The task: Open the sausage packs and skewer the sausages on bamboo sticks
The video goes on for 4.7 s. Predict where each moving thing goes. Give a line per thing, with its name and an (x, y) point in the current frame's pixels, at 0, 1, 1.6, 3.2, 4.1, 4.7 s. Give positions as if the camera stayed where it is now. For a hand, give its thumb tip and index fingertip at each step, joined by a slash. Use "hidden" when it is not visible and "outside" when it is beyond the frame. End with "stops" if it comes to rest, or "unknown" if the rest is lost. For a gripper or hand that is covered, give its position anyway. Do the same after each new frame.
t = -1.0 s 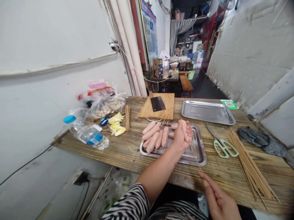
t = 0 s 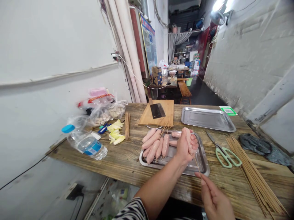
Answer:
right hand: (200, 183)/(195, 174) (199, 173)/(194, 167) (198, 170)/(192, 166) (198, 175)/(195, 172) (197, 176)/(195, 173) (197, 172)/(194, 173)

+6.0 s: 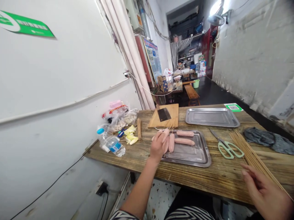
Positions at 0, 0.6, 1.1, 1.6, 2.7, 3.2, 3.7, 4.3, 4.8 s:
pink sausage: (184, 142) (184, 142) (189, 143) (194, 138) (189, 140) stops
bamboo skewer: hidden hidden hidden (236, 139) (200, 165) (201, 165) (201, 165) (199, 162) (197, 159)
left hand: (166, 139)/(167, 133) (172, 155)/(175, 144) (188, 143)/(189, 143) (192, 128)/(198, 131) (182, 130)/(185, 132) (180, 128)/(185, 130) (181, 128)/(187, 131) stops

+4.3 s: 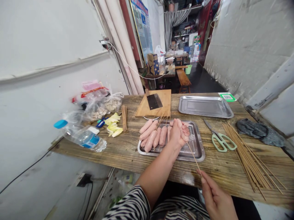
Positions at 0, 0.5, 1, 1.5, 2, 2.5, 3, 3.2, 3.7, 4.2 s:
pink sausage: (182, 131) (182, 130) (182, 129) (182, 130) (182, 129) (183, 129) (183, 128) (183, 128) (183, 129) (187, 128)
bamboo skewer: (194, 158) (192, 155) (191, 152) (189, 149) (188, 148) (188, 147) (188, 145) (188, 145) (188, 144) (192, 144)
left hand: (176, 119)/(183, 123) (176, 118)/(183, 123) (175, 117)/(182, 123) (175, 117)/(183, 123) (174, 116)/(183, 123) (175, 117)/(184, 124) (175, 117)/(185, 124) (176, 116)/(185, 124) (176, 117)/(185, 124) (181, 117)/(190, 120)
right hand: (201, 181)/(196, 170) (196, 173)/(193, 163) (195, 167)/(190, 158) (192, 162)/(188, 156) (191, 158)/(187, 153) (189, 154)/(185, 150) (188, 151)/(184, 148) (188, 151)/(184, 148) (188, 149)/(186, 146) (192, 148)/(188, 145)

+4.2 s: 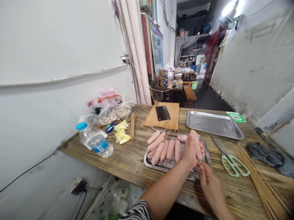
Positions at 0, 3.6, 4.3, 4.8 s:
pink sausage: (197, 145) (167, 150) stops
pink sausage: (183, 137) (189, 142) stops
bamboo skewer: (200, 163) (170, 133) stops
left hand: (192, 133)/(199, 137) (184, 130)/(190, 135) stops

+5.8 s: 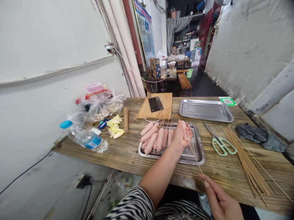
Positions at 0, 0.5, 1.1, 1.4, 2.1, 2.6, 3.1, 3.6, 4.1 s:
pink sausage: (185, 131) (186, 132) (186, 131) (186, 131) (189, 132) (190, 132) (192, 133) (194, 133) (191, 136)
bamboo skewer: (197, 160) (195, 158) (193, 152) (192, 151) (193, 150) (194, 148) (195, 147) (201, 152) (197, 153)
left hand: (180, 120)/(186, 124) (180, 120)/(187, 125) (181, 120)/(188, 125) (180, 119)/(187, 124) (183, 118)/(190, 125) (184, 118)/(192, 126) (186, 120)/(195, 123) (191, 121)/(191, 124) (183, 120)/(189, 126)
right hand: (205, 187)/(199, 176) (200, 178)/(195, 168) (198, 168)/(192, 161) (196, 166)/(190, 159) (196, 159)/(191, 154) (195, 155)/(191, 150) (196, 152)/(192, 149) (204, 164)/(201, 159) (200, 164)/(197, 159)

